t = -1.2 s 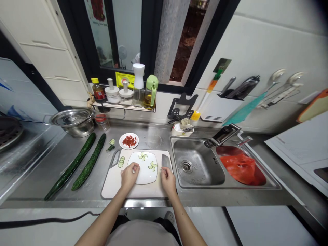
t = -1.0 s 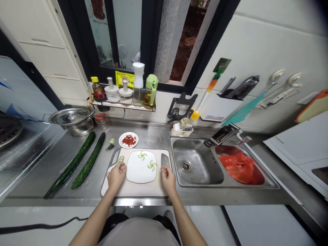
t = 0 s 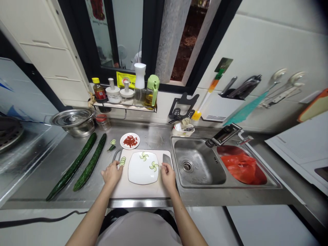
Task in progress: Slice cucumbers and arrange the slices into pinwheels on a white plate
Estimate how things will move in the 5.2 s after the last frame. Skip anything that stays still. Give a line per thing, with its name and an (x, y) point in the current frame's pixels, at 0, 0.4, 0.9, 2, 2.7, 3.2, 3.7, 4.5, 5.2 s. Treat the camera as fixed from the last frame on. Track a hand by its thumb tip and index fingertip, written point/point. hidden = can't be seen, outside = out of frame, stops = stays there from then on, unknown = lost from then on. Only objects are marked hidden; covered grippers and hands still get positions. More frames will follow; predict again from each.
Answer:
thin cucumber slice: (121, 164) (122, 164) hidden (141, 167) (142, 161) (142, 162) (141, 167) (141, 173) (141, 176)
right hand: (163, 167)/(161, 165) (162, 166)/(160, 165) (158, 164)/(156, 162) (144, 165)/(143, 166) (144, 165)/(143, 166) (144, 166)/(144, 168) (143, 169)/(142, 172) (144, 176)/(143, 177) (143, 178)/(142, 178)

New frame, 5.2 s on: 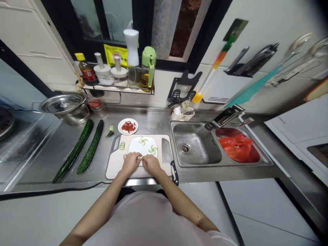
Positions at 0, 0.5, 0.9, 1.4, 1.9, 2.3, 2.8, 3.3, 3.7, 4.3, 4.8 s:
thin cucumber slice: (121, 148) (121, 148) (121, 148) (121, 148) (121, 148) (121, 148) (121, 148) (123, 147) (135, 149) stops
left hand: (140, 158)/(142, 157) (140, 159)/(142, 157) (139, 159)/(141, 157) (139, 159)/(141, 157) (139, 158)/(141, 157) (131, 152)/(131, 148) (122, 148)/(119, 147) (122, 147)/(121, 146) (134, 148)/(132, 143) (137, 145)/(138, 144) (137, 149)/(135, 142)
right hand: (144, 161)/(142, 161) (143, 161)/(142, 161) (143, 161)/(141, 160) (143, 161)/(142, 160) (143, 160)/(141, 160) (145, 156)/(144, 157) (150, 156)/(148, 156) (149, 157)/(147, 157) (142, 148)/(140, 146) (141, 147)/(140, 149) (140, 150)/(140, 152)

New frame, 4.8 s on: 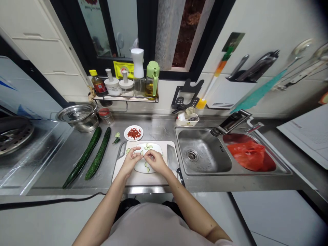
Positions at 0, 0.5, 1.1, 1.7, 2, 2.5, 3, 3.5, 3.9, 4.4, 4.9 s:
thin cucumber slice: (142, 154) (143, 154) (144, 156) (146, 165) stops
left hand: (143, 155)/(141, 148) (144, 155)/(141, 147) (144, 157)/(143, 152) (143, 165)/(143, 164) (143, 167)/(144, 166) (143, 167)/(144, 167) (145, 166)/(144, 166) stops
right hand: (146, 156)/(145, 158) (147, 157)/(146, 159) (147, 157)/(147, 158) (148, 164)/(148, 164) (149, 165)/(148, 165) stops

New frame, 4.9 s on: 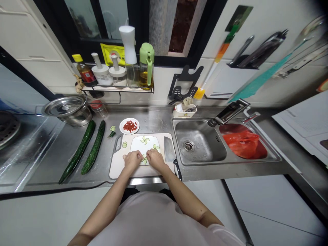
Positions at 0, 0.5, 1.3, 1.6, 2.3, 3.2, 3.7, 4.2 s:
left hand: (142, 157)/(141, 158) (143, 157)/(142, 159) (144, 157)/(141, 158) (144, 157)/(141, 158) (142, 157)/(143, 159) (124, 146)/(122, 144) (124, 146)/(123, 145) unknown
right hand: (148, 155)/(147, 156) (148, 156)/(148, 157) (148, 157)/(148, 158) (150, 155)/(149, 156) (160, 152)/(158, 152) (162, 150)/(161, 150) (161, 152)/(160, 152) (157, 150)/(156, 151)

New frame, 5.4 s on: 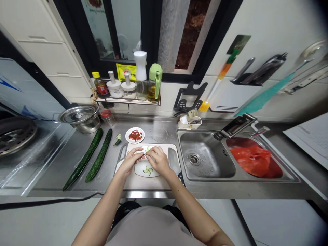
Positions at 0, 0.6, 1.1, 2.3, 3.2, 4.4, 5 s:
left hand: (143, 153)/(143, 150) (144, 155)/(141, 148) (143, 154)/(139, 148) (139, 157)/(138, 154) stops
right hand: (148, 155)/(145, 155) (145, 157)/(144, 158) (144, 156)/(143, 158) (142, 158)/(141, 160) (142, 157)/(141, 157) (142, 159)/(140, 158) (142, 160)/(140, 159)

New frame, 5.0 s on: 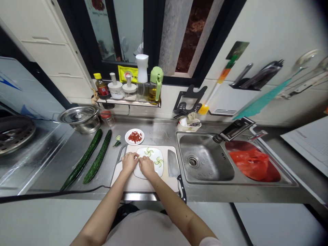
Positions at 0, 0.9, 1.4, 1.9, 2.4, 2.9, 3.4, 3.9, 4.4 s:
thin cucumber slice: hidden (129, 154) (129, 154) (134, 157) (141, 160) (143, 157) (143, 158) (142, 161) (141, 164)
left hand: (137, 158)/(138, 157) (122, 156)/(122, 153) (128, 155)/(127, 153) unknown
right hand: (141, 162)/(139, 161) (160, 161)/(157, 161) (161, 165)/(158, 162) (157, 164)/(154, 162) (144, 160)/(142, 159) (147, 158)/(144, 158) (145, 162)/(145, 163) (145, 162)/(144, 166) (144, 165)/(145, 166)

